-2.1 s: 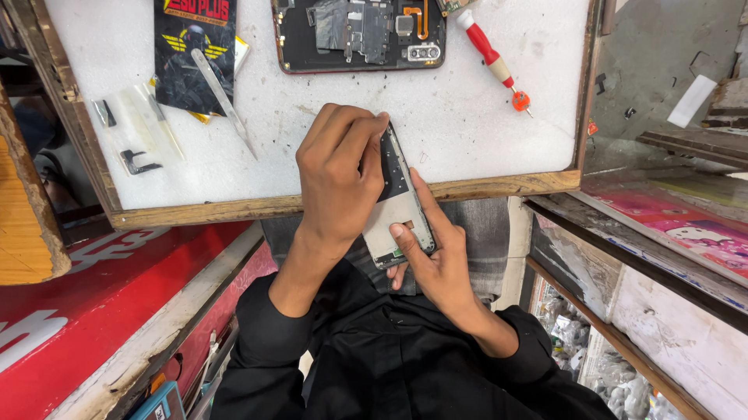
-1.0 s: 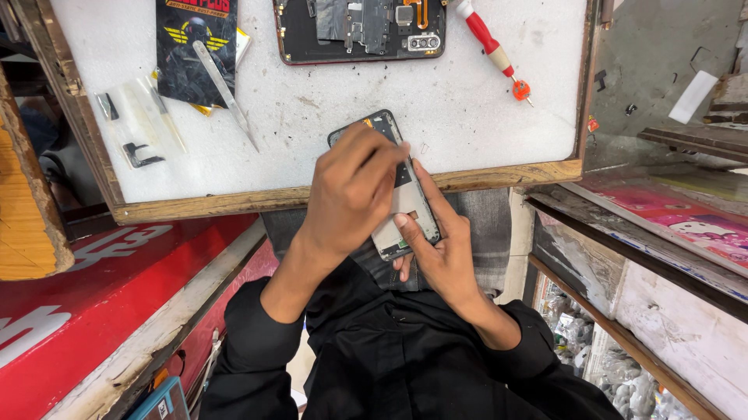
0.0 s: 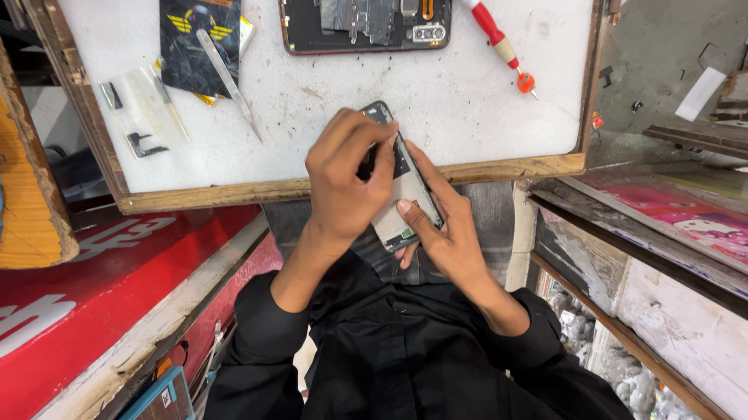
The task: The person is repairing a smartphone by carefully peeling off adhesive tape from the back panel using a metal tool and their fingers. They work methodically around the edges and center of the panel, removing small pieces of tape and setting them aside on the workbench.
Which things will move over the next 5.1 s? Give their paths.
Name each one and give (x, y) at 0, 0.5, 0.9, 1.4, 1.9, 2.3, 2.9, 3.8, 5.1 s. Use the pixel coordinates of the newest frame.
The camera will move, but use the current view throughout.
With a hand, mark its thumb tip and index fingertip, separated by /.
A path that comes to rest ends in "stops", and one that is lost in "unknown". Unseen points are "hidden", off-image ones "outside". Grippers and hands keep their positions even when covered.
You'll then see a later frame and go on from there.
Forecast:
black and silver phone panel: (385, 177) (389, 180) (387, 178) (384, 174) (384, 172) (379, 169) (379, 163) (381, 157) (375, 152)
left hand: (387, 140)/(391, 129) (391, 146)/(395, 138) (395, 154)/(401, 144) (403, 167)/(407, 156) (403, 170)/(409, 160) (402, 169)/(409, 161) (415, 192)/(425, 186) (416, 176)/(421, 170) (421, 186)/(428, 179)
right hand: (399, 204)/(407, 146) (400, 206)/(409, 147) (403, 207)/(410, 150) (408, 207)/(417, 158) (409, 205)/(428, 178) (411, 221)/(423, 173) (410, 227)/(428, 190) (415, 226)/(431, 189) (424, 214)/(438, 188)

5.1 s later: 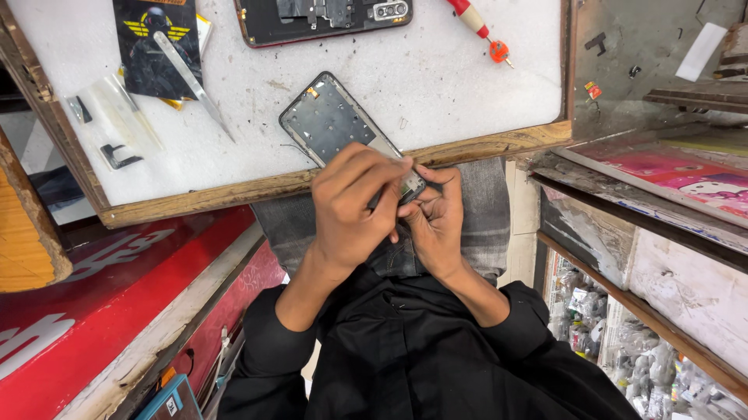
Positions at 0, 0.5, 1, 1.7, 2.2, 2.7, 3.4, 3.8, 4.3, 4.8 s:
small metal razor blade: hidden (388, 144) hidden hidden hidden (392, 153) (396, 156) (399, 158) (405, 166) hidden
left hand: (396, 174)/(401, 167) (373, 151)/(372, 136) (381, 153)/(375, 149) (384, 155)/(380, 156) (387, 165)/(384, 159) (388, 166)/(386, 157) (388, 157)/(384, 157) (398, 177)/(399, 165) (400, 181)/(403, 167) (351, 132)/(344, 108)
right hand: (408, 204)/(421, 176) (403, 201)/(419, 176) (403, 197)/(422, 174) (401, 199)/(418, 174) (404, 200)/(420, 174) (402, 196)/(420, 171) (402, 198)/(419, 171) (402, 199)/(417, 172) (405, 196)/(419, 169) (416, 127)/(426, 84)

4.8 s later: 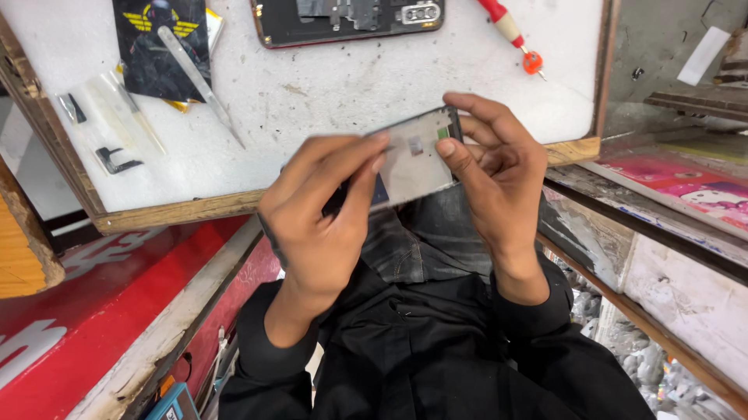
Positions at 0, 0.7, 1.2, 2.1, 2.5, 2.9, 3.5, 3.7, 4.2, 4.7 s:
black and silver phone panel: (368, 173) (364, 152) (365, 161) (360, 159) (360, 143) stops
small metal razor blade: hidden hidden (398, 107) (403, 88) (427, 93) (432, 96) (430, 101) (432, 101) (430, 102) (426, 102)
left hand: (379, 158)/(375, 136) (417, 146)/(426, 128) (386, 119)/(381, 102) (413, 101)/(411, 75) (436, 108)/(428, 86) (439, 110)/(433, 95) (440, 115)/(434, 97) (441, 116)/(435, 98) (440, 112)/(432, 107) (436, 110)/(430, 100)
right hand: (441, 147)/(454, 101) (461, 171)/(428, 87) (445, 144)/(429, 115) (442, 144)/(434, 120) (443, 149)/(437, 119) (442, 144)/(435, 116) (439, 145)/(434, 118) (440, 146)/(433, 119) (440, 147)/(435, 115) (445, 149)/(438, 120)

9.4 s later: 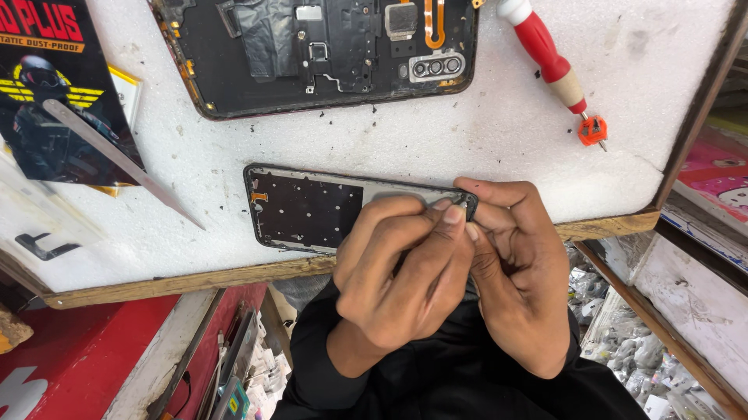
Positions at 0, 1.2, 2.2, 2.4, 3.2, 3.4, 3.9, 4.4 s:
black and silver phone panel: (360, 216) (362, 215) (360, 212) (364, 213) (367, 213) (376, 224) (407, 237) (402, 229)
small metal razor blade: (452, 201) (439, 200) (446, 203) (445, 198) (429, 207) (377, 211) (246, 223) (246, 223)
left hand: (460, 211)/(455, 211) (454, 209)/(444, 213) (456, 215)/(450, 210) (451, 213)/(449, 210) (437, 214)/(430, 217) (263, 218)/(251, 215) (529, 211)/(515, 186) (505, 190)/(493, 173)
right hand: (464, 227)/(464, 186) (464, 227)/(463, 186) (462, 227)/(463, 185) (466, 227)/(465, 185) (463, 227)/(464, 184) (483, 226)/(492, 186) (483, 217)/(505, 176) (477, 204)/(501, 174)

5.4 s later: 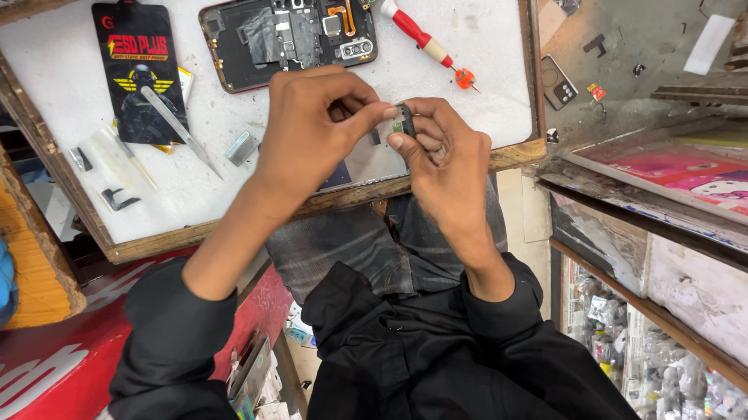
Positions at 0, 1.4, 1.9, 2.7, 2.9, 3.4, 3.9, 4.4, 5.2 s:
left hand: (389, 107)/(376, 101) (387, 116)/(371, 108) (388, 113)/(367, 105) (368, 124)/(364, 110) (377, 117)/(363, 107) (376, 123)/(372, 108) (370, 135)/(368, 115) (345, 129)/(337, 121) (366, 116)/(360, 105)

